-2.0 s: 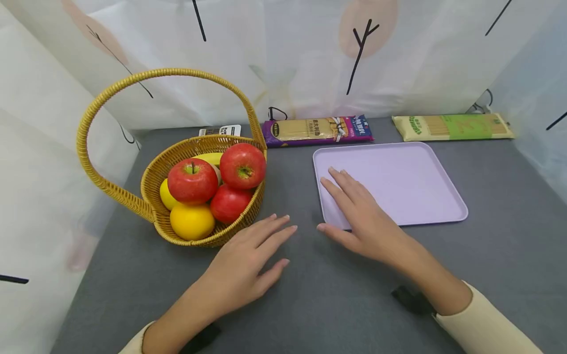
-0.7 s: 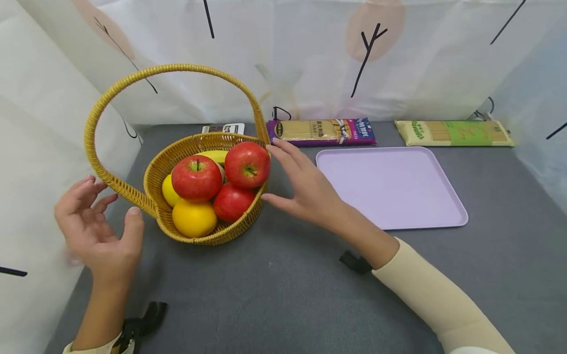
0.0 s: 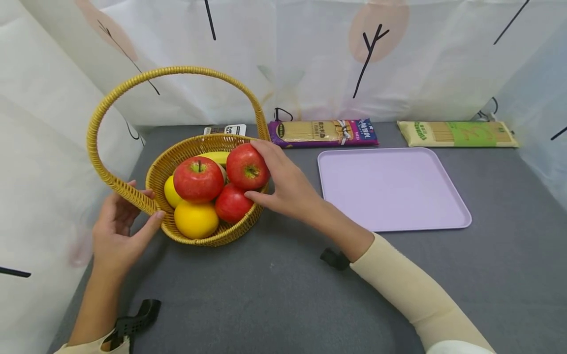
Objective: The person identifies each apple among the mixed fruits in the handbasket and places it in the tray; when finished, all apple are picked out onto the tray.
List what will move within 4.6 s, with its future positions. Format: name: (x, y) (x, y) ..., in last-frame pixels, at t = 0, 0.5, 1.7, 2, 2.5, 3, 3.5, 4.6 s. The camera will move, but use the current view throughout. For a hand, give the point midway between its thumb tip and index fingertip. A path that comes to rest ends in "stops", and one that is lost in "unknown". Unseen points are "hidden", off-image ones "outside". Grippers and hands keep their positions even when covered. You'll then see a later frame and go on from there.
red apple: (248, 167) (248, 167) (255, 169) (270, 164) (290, 153) (308, 148) (323, 147) (337, 154)
right hand: (245, 169) (245, 168) (251, 169) (265, 163) (288, 150) (305, 143) (321, 141) (338, 148)

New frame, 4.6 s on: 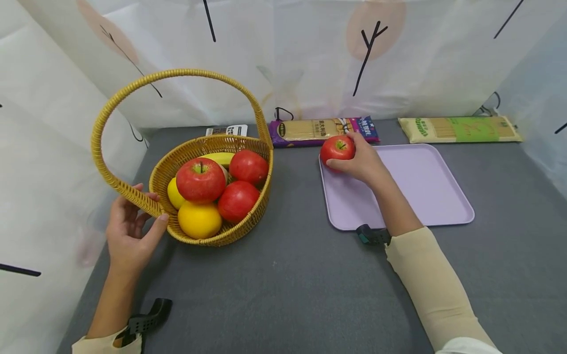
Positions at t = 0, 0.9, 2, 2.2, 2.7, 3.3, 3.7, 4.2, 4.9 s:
red apple: (201, 181) (201, 181) (198, 181) (198, 181) (197, 184) (199, 202) (201, 213) (206, 220) (235, 207)
right hand: (338, 146) (294, 147) (191, 178) (191, 180) (191, 183) (189, 204) (190, 215) (195, 222) (225, 209)

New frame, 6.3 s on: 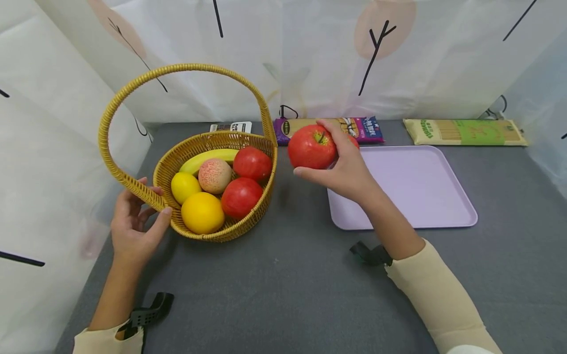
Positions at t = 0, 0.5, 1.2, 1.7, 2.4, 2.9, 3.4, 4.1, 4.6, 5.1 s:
red apple: (313, 149) (353, 132) (379, 134) (377, 147) (375, 151) stops
red apple: (252, 165) (252, 165) (252, 165) (252, 165) (252, 165) (252, 165) (252, 165) (250, 170) (245, 162) (241, 158)
right hand: (305, 145) (348, 124) (376, 127) (375, 141) (374, 144) (358, 139) (259, 156) (232, 161) (231, 156) (223, 154)

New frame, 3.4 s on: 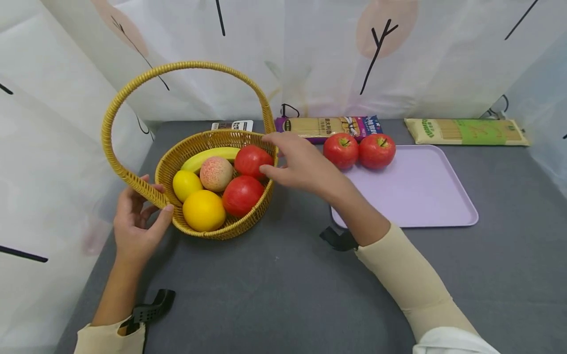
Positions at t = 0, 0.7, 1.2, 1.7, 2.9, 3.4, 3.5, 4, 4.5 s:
red apple: (253, 163) (252, 168) (247, 161) (242, 157) (234, 151) (243, 156) (245, 157) (257, 166) (271, 170)
right hand: (261, 155) (233, 159) (233, 155) (225, 152) (225, 151) (235, 152) (237, 153) (248, 163) (262, 167)

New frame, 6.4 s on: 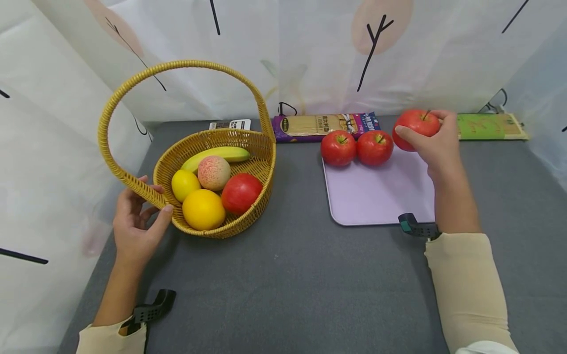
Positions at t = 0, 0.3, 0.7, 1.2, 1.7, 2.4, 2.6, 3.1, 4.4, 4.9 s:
red apple: (416, 130) (415, 143) (413, 149) stops
right hand: (419, 116) (418, 130) (421, 133) (386, 120) (238, 185) (224, 202) (225, 203) (228, 208) (220, 199) (225, 193)

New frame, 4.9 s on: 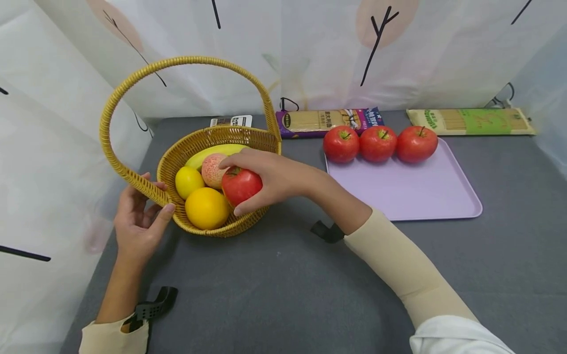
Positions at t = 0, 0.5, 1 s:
red tomato: (242, 188) (257, 186) (303, 184)
right hand: (226, 191) (244, 190) (294, 188)

